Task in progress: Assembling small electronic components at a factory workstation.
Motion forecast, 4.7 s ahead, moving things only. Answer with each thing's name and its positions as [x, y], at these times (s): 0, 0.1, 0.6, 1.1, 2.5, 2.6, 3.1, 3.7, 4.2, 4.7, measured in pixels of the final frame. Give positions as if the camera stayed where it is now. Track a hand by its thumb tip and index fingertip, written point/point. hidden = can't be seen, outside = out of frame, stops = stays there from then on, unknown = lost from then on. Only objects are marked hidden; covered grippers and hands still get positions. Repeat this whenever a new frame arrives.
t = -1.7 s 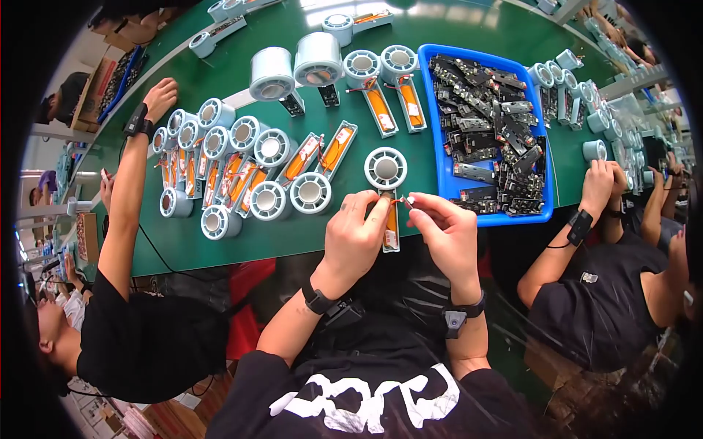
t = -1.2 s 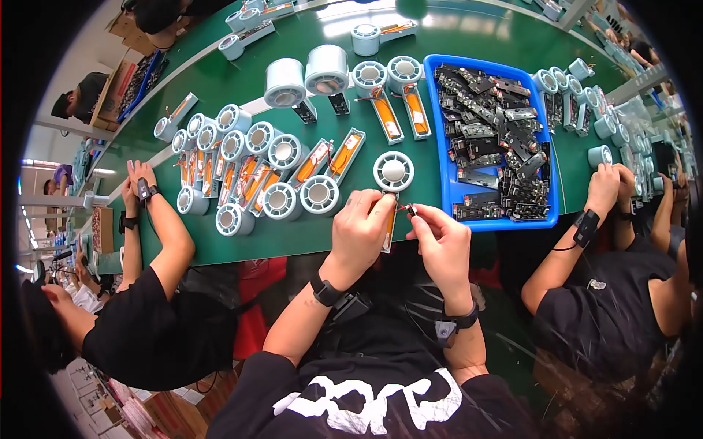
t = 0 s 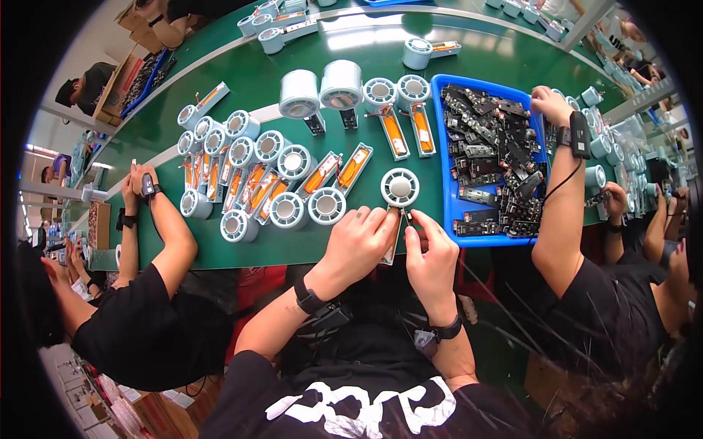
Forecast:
light blue handheld fan body: [398, 203] [393, 202] [397, 204] [386, 202] [461, 208] [507, 188] [517, 112] stops
light blue handheld fan body: [427, 52] [427, 52] [427, 52] [427, 52] [427, 52] [427, 52] [427, 52] [427, 52] [427, 52] [543, 19]
small black circuit board: [414, 225] [412, 224] [400, 230] [387, 222] hidden hidden hidden hidden hidden hidden
left hand: [387, 230]/[394, 208] [386, 234]/[392, 211] [386, 233]/[392, 215] [387, 231]/[390, 208] [448, 284]/[487, 246] [389, 246]/[401, 204] [388, 247]/[396, 228] [380, 242]/[387, 230] [377, 239]/[366, 238] [381, 249]/[367, 249]
right hand: [409, 229]/[412, 211] [409, 227]/[414, 209] [399, 229]/[406, 210] [394, 227]/[402, 205] [445, 243]/[472, 218] [491, 217]/[517, 197] [512, 135]/[527, 118] [623, 147]/[635, 140] [620, 129]/[620, 135] [531, 81]/[525, 63]

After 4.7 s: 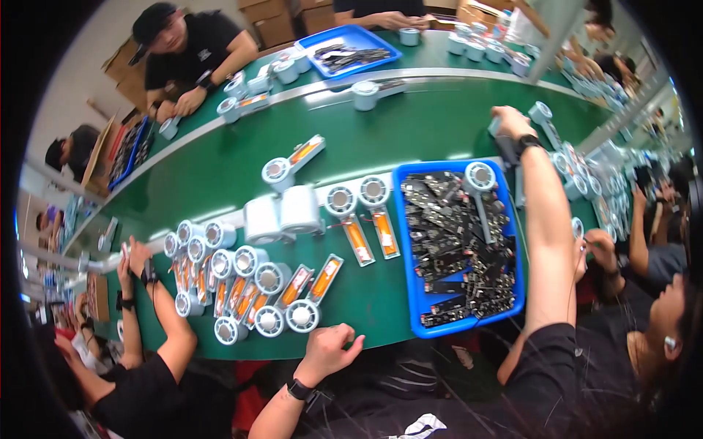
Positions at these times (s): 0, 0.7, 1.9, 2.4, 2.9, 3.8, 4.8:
light blue handheld fan body: [498, 127] [337, 306] [342, 330] [340, 330] [345, 320] stops
light blue handheld fan body: [290, 165] [290, 165] [290, 165] [290, 165] [290, 165] [391, 146] [438, 203]
left hand: [360, 337]/[346, 339] [370, 335]/[361, 333] [364, 331]/[348, 321] [364, 329]/[349, 317] [359, 328]/[345, 317] [349, 324]/[338, 312] [353, 323]/[354, 314]
right hand: [498, 134]/[492, 113] [359, 287]/[377, 258] [358, 263]/[378, 264] [356, 288]/[360, 277] [363, 316]/[365, 294] [396, 165]/[386, 143] [446, 285]/[450, 276]

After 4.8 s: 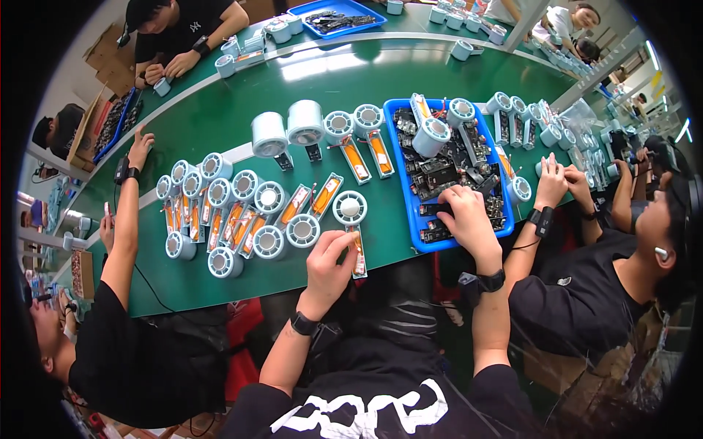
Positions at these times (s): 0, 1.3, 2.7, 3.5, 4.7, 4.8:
small black circuit board: [435, 209] [334, 260] [342, 255] hidden hidden hidden
left hand: [354, 247]/[356, 235] [349, 255]/[347, 232] [335, 243]/[341, 229] [336, 241]/[342, 226] [352, 241]/[357, 231] [358, 240]/[362, 230]
right hand: [441, 210]/[444, 201] [366, 244]/[364, 239] [356, 244]/[353, 236] [350, 240]/[352, 234] [371, 237]/[371, 225] [378, 238]/[378, 225]

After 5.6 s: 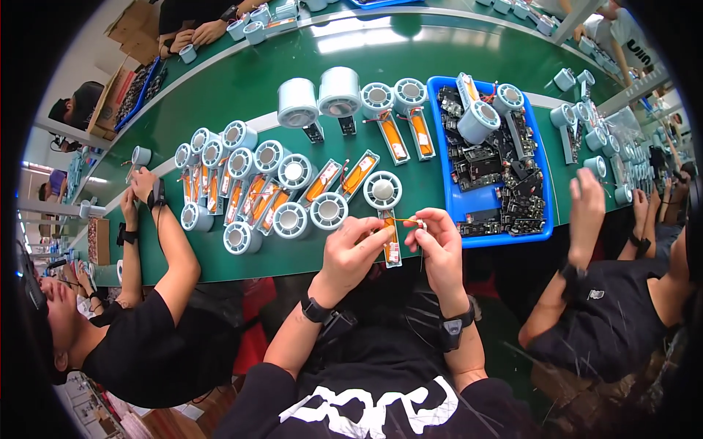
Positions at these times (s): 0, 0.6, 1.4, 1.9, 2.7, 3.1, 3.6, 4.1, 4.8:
small black circuit board: [423, 230] [417, 242] [410, 236] [410, 238] [420, 242] [420, 250] [416, 252] [417, 234] [414, 243]
left hand: [383, 237]/[388, 227] [398, 238]/[398, 229] [400, 235]/[400, 229] [399, 239]/[398, 231] [410, 246]/[405, 236] [412, 252]/[408, 234] [411, 256]/[408, 237] [394, 242]/[388, 228] [399, 237]/[402, 227]
right hand: [416, 231]/[415, 214] [403, 242]/[409, 229] [405, 244]/[413, 229] [400, 247]/[412, 235] [406, 257]/[418, 241] [413, 264]/[419, 248] [409, 268]/[415, 252] [422, 235]/[419, 225] [403, 251]/[412, 235]

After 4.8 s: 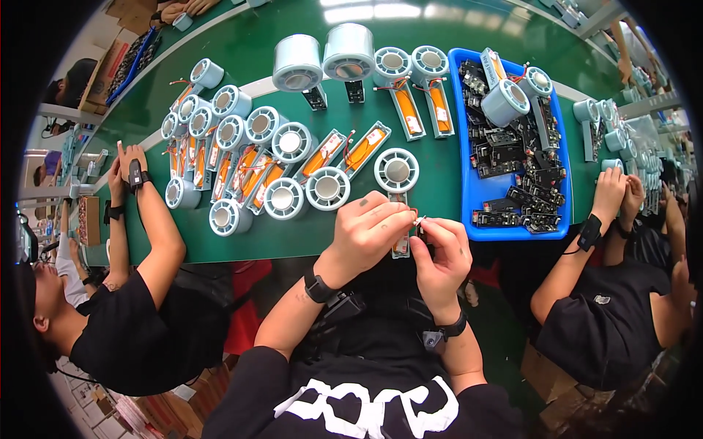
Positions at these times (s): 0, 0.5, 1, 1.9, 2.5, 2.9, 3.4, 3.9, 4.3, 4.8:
small black circuit board: [423, 230] [426, 230] [439, 233] [443, 222] [418, 202] [420, 194] [417, 208] [419, 226] [421, 218] [408, 215]
left hand: [407, 222]/[412, 212] [410, 224]/[412, 214] [411, 224]/[414, 214] [415, 224]/[417, 209] [408, 207]/[404, 191] [399, 203]/[399, 194] [391, 203]/[391, 195] [393, 219]/[398, 198] [397, 220]/[394, 206] [382, 236]/[386, 218]
right hand: [410, 238]/[422, 221] [419, 236]/[425, 220] [428, 232]/[432, 215] [433, 224]/[434, 209] [417, 204]/[415, 192] [418, 201]/[417, 190] [412, 214]/[417, 201] [410, 224]/[418, 206] [414, 216]/[420, 198] [403, 211]/[406, 194]

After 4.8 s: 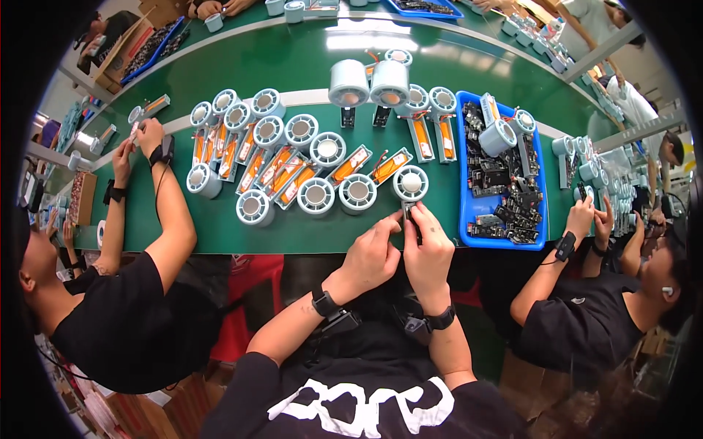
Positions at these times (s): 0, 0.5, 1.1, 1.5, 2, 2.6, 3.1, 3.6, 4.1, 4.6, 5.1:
light blue handheld fan body: [524, 134] [524, 134] [524, 134] [524, 134] [524, 134] [524, 134] [524, 134] [524, 134] [524, 134] [524, 134] [531, 119]
light blue handheld fan body: [411, 200] [411, 201] [410, 200] [403, 214] [455, 204] [555, 160] hidden hidden hidden hidden hidden
light blue handheld fan body: [393, 61] [393, 61] [393, 61] [393, 61] [393, 61] [393, 61] [393, 61] [543, 52] [417, 205] [406, 210] [398, 208]
small black circuit board: [414, 225] [412, 225] [407, 218] [409, 243] [450, 227] hidden hidden hidden hidden hidden hidden
left hand: [389, 243]/[395, 227] [388, 250]/[399, 221] [393, 234]/[388, 229] [405, 228]/[396, 202] [431, 224]/[428, 203] [427, 231]/[413, 231] [427, 225]/[412, 228] [428, 223]/[413, 225] [403, 236]/[389, 223] [397, 236]/[388, 218] [393, 235]/[386, 224]
right hand: [410, 221]/[414, 207] [409, 227]/[414, 212] [401, 228]/[413, 210] [410, 246]/[427, 222] [444, 249]/[441, 241] [542, 152]/[535, 166] [525, 87]/[521, 82] [501, 83]/[495, 58] [423, 193]/[401, 174] [508, 158]/[513, 154] [522, 129]/[531, 134]

